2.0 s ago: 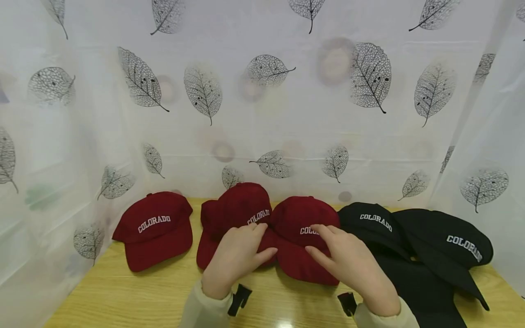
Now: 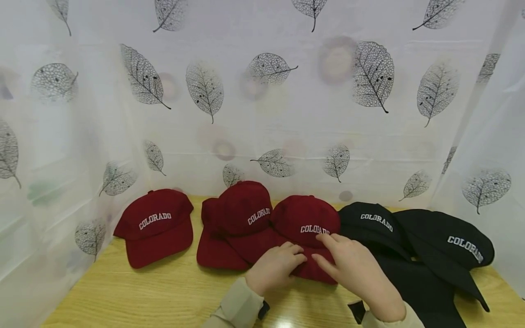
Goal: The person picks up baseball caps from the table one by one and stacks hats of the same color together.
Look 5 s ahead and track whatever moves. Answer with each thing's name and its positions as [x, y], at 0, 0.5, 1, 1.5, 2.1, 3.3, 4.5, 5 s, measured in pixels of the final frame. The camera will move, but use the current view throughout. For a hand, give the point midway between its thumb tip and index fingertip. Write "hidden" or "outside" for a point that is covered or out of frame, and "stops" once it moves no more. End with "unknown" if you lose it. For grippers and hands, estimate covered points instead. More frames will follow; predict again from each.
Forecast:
red Colorado baseball cap: [305, 232] [305, 231] [308, 226] [309, 225] [311, 221] [282, 243] [270, 271] [271, 272]
left hand: [300, 271] [299, 263] [298, 244] [299, 239] [297, 235] [263, 278] [266, 321] [263, 320]
right hand: [316, 250] [319, 249] [337, 238] [339, 235] [352, 225] [339, 232] [328, 238] [324, 240]

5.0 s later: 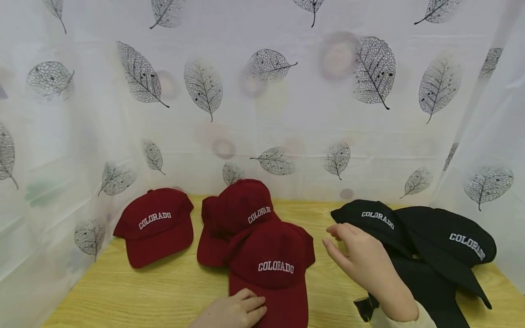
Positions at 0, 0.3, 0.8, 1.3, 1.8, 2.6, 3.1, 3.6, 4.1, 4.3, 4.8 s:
left hand: [264, 319] [262, 322] [257, 307] [244, 236] [255, 235] [249, 228] [248, 227] [247, 233] stops
right hand: [325, 239] [324, 240] [321, 241] [318, 242] [316, 243] [315, 244] [314, 239] [305, 231] [298, 238] [302, 235] [304, 232]

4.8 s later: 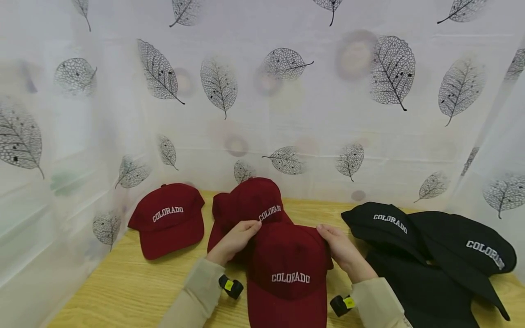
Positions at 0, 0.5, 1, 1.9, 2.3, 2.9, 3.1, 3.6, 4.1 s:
red Colorado baseball cap: [259, 202] [259, 202] [259, 202] [258, 207] [259, 207] [259, 196] [258, 189] [256, 179] [264, 183]
left hand: [258, 230] [259, 232] [254, 221] [232, 196] [237, 195] [244, 174] [241, 166] [231, 153] [229, 152]

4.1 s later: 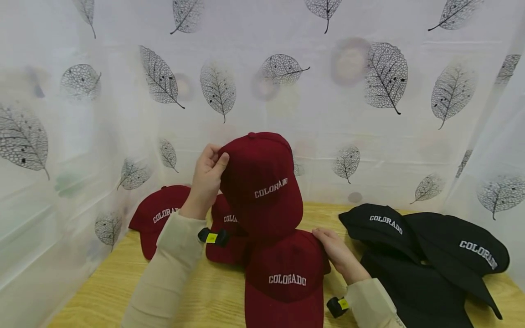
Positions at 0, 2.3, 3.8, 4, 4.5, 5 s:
red Colorado baseball cap: [261, 184] [282, 272] [288, 278] stops
left hand: [227, 154] [250, 225] [264, 233] [262, 235] [259, 237] [252, 247]

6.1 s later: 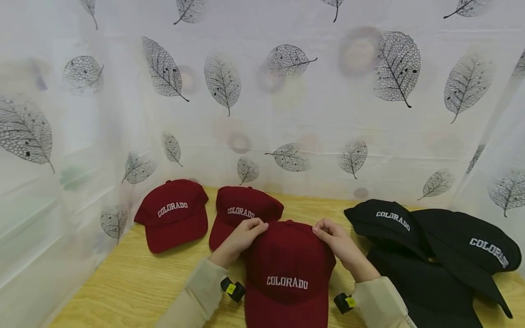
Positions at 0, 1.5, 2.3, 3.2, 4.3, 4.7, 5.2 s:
left hand: [265, 230] [254, 229] [254, 237] [262, 229] [269, 224] [263, 230] [261, 230]

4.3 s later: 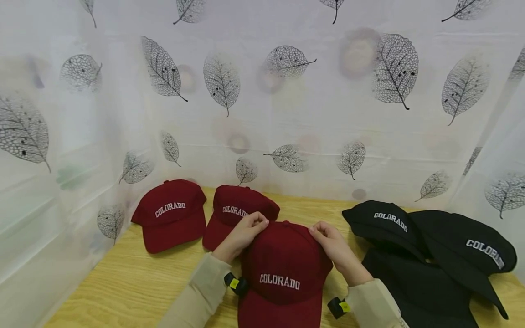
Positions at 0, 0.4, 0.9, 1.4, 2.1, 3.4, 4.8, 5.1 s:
red Colorado baseball cap: [284, 275] [284, 275] [284, 275] [285, 274] [284, 275] [293, 270] stops
red Colorado baseball cap: [237, 210] [237, 210] [237, 210] [237, 210] [240, 212] [239, 204] [261, 191] [273, 202]
left hand: [267, 224] [261, 231] [260, 231] [258, 229] [242, 245] [243, 223] [225, 211] [227, 228]
right hand: [310, 233] [311, 233] [311, 234] [312, 233] [312, 233] [324, 228] [321, 223] [320, 223]

